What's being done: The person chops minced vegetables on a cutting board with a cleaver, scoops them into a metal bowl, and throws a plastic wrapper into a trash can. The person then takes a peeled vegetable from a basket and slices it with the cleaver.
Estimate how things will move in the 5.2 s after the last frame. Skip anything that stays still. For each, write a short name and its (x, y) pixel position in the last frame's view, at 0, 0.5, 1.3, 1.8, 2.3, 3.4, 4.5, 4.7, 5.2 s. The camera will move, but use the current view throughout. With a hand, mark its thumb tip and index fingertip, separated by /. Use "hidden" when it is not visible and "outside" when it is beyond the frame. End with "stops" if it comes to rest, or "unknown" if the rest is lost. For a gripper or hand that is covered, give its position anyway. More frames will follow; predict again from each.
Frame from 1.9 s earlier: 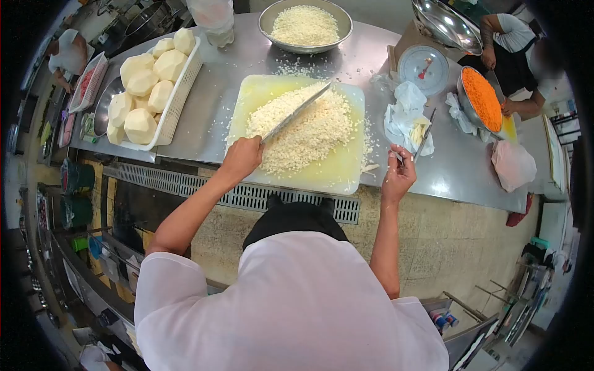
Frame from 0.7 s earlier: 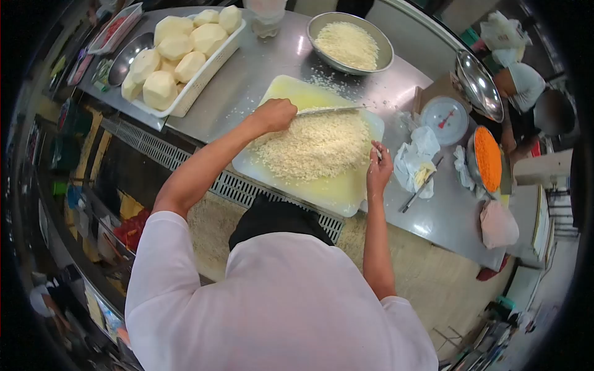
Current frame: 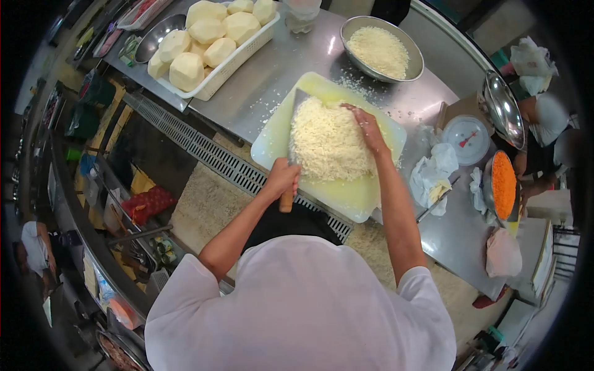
cleaver with wooden handle: (294, 148) (340, 122) (317, 88) (323, 104) (287, 112) (335, 81) (361, 113) (340, 116) (313, 123)
pile of minced pale vegetables: (330, 141) (346, 140) (336, 139) (334, 143) (330, 138) (356, 62) (337, 145) (341, 149) (330, 146)
left hand: (301, 164)/(299, 174) (331, 145)/(319, 155) (287, 107)/(282, 110) (287, 107)/(280, 109) (269, 131)/(267, 133) (339, 87)/(341, 85) (327, 110)/(327, 107) (303, 106)/(301, 104) (288, 144)/(282, 145)
right hand: (355, 110)/(344, 107) (409, 130)/(396, 111) (382, 153)/(385, 144) (390, 127)/(388, 120) (363, 119)/(359, 114) (397, 53)/(381, 47) (371, 140)/(372, 130) (395, 152)/(396, 143) (371, 133)/(365, 126)

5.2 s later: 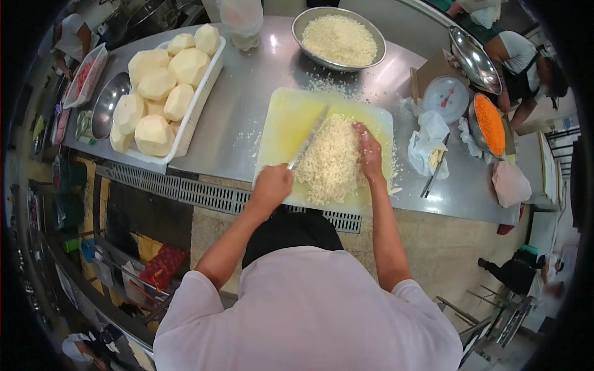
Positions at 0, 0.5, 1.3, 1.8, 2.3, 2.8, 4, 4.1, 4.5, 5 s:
cleaver with wooden handle: (305, 145) (312, 158) (335, 42) (333, 170) (331, 149) (350, 113) (317, 160) (322, 156) (324, 107) (295, 92)
pile of minced pale vegetables: (329, 160) (333, 154) (350, 34) (356, 142) (346, 132) (326, 141) (330, 155) (333, 150) (333, 85) (350, 149)
left hand: (290, 174)/(284, 177) (311, 179)/(312, 181) (337, 45)/(337, 48) (295, 186)/(285, 183) (292, 160)/(287, 157) (318, 118)/(316, 116) (317, 186)/(317, 192) (325, 182)/(324, 188) (330, 121)/(330, 129) (287, 129)/(280, 138)
right hand: (364, 133)/(355, 126) (357, 143)/(353, 133) (380, 21)/(373, 19) (415, 169)/(410, 161) (417, 180)/(414, 167) (353, 140)/(359, 127) (354, 150)/(350, 136) (360, 144)/(355, 132) (373, 69)/(358, 60) (370, 98)/(369, 93)

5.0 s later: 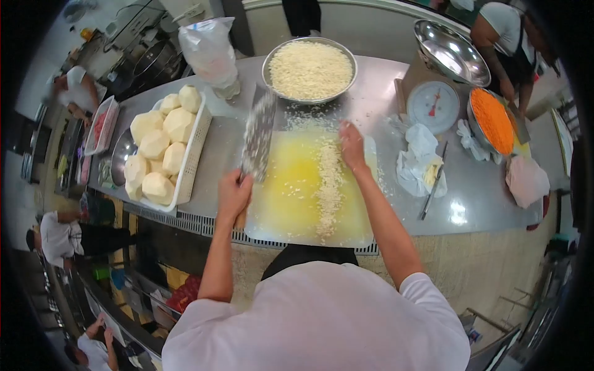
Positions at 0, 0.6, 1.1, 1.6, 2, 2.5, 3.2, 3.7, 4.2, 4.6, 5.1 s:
cleaver with wooden handle: (256, 144) (324, 179) (272, 169) (246, 190) (324, 185) (301, 132) (271, 94) (251, 78) (279, 69) (273, 92) (300, 162)
pile of minced pale vegetables: (329, 184) (328, 208) (300, 207) (305, 215) (315, 189) (304, 47) hidden hidden hidden hidden hidden
left hand: (252, 179)/(249, 187) (288, 201)/(287, 197) (260, 207)/(257, 209) (240, 214)/(242, 218) (302, 206)/(309, 219) (273, 158)/(276, 178) (235, 101)/(232, 102) (228, 83)/(226, 85) (253, 95)/(250, 99) (255, 118)/(249, 124) (273, 186)/(270, 173)
right hand: (340, 128)/(342, 122) (372, 202)/(370, 187) (311, 207)/(316, 192) (327, 216)/(339, 199) (306, 196)/(321, 176) (298, 43)/(310, 28) (275, 57)/(266, 44) (279, 71)/(276, 53) (345, 42)/(310, 42) (350, 100)/(325, 99) (438, 223)/(440, 220)

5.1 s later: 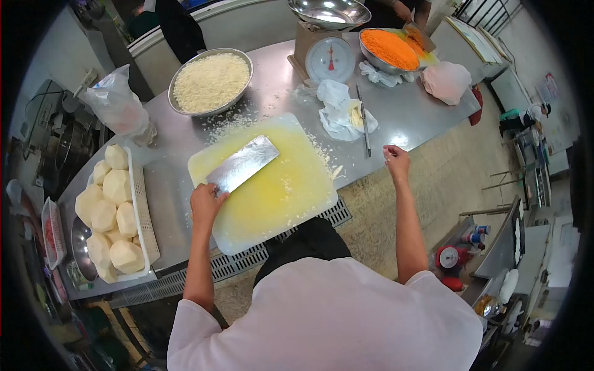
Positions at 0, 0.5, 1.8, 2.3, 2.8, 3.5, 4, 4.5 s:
white plastic wrapper with scraps: (343, 111) (343, 111) (349, 121) (343, 120) (351, 105) (279, 218) (227, 355) (172, 356)
thin metal knife: (363, 122) (367, 114) (365, 134) (350, 140) (350, 140) hidden hidden hidden
left hand: (225, 196)/(216, 186) (333, 125)/(310, 98) (349, 111)/(344, 101) (343, 109)/(336, 98) (355, 102)/(348, 88) (278, 244)/(246, 224) (225, 363)/(212, 354) (170, 358)/(170, 355)
right hand: (384, 150)/(384, 147) (375, 146)/(379, 140) (359, 132)/(361, 116) (364, 141)/(369, 125) (354, 141)/(356, 129) (267, 168)/(248, 180) (217, 358)/(205, 350) (182, 370)/(164, 366)

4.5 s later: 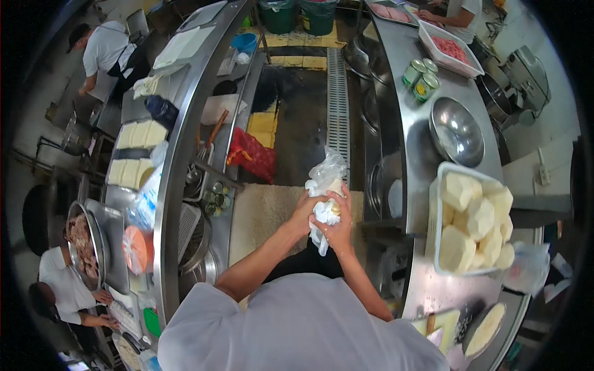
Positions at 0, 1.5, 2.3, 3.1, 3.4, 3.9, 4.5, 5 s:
white plastic wrapper with scraps: (326, 199) (348, 13) (357, 2) outside outside outside outside outside
left hand: (327, 199)/(324, 189) (339, 3)/(341, 8) (335, 4)/(333, 8) (300, 27)/(297, 32) (291, 21)/(289, 25) (291, 11)/(289, 16) (306, 4)/(305, 8) outside/(306, 4)
right hand: (308, 217)/(326, 192) (348, 10)/(350, 11) outside/(360, 1) outside outside outside outside/(299, 1) (319, 4)/(321, 5)

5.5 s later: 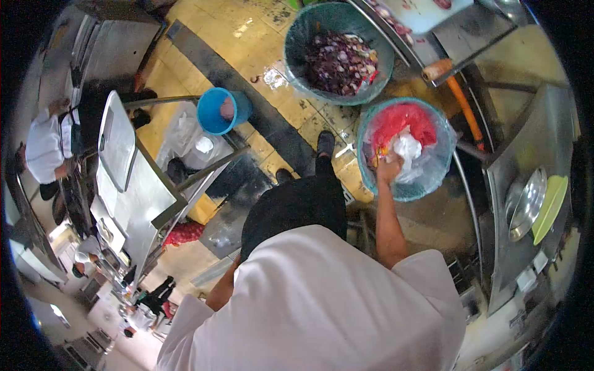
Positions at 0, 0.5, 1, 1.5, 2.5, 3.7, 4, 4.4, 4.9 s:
left hand: (261, 247)/(258, 245) (267, 247)/(267, 247) (269, 253)/(273, 253) (237, 270)/(239, 266) (188, 322)/(188, 321) (178, 328)/(178, 327) (181, 335)/(181, 335) (193, 339)/(195, 340) (193, 336)/(194, 338)
right hand: (383, 156)/(389, 150) (343, 145)/(341, 143) (283, 162)/(280, 160) (217, 210)/(218, 209) (175, 315)/(177, 315) (171, 320)/(172, 320) (170, 323)/(171, 323) (175, 330)/(176, 330) (187, 344)/(189, 344)

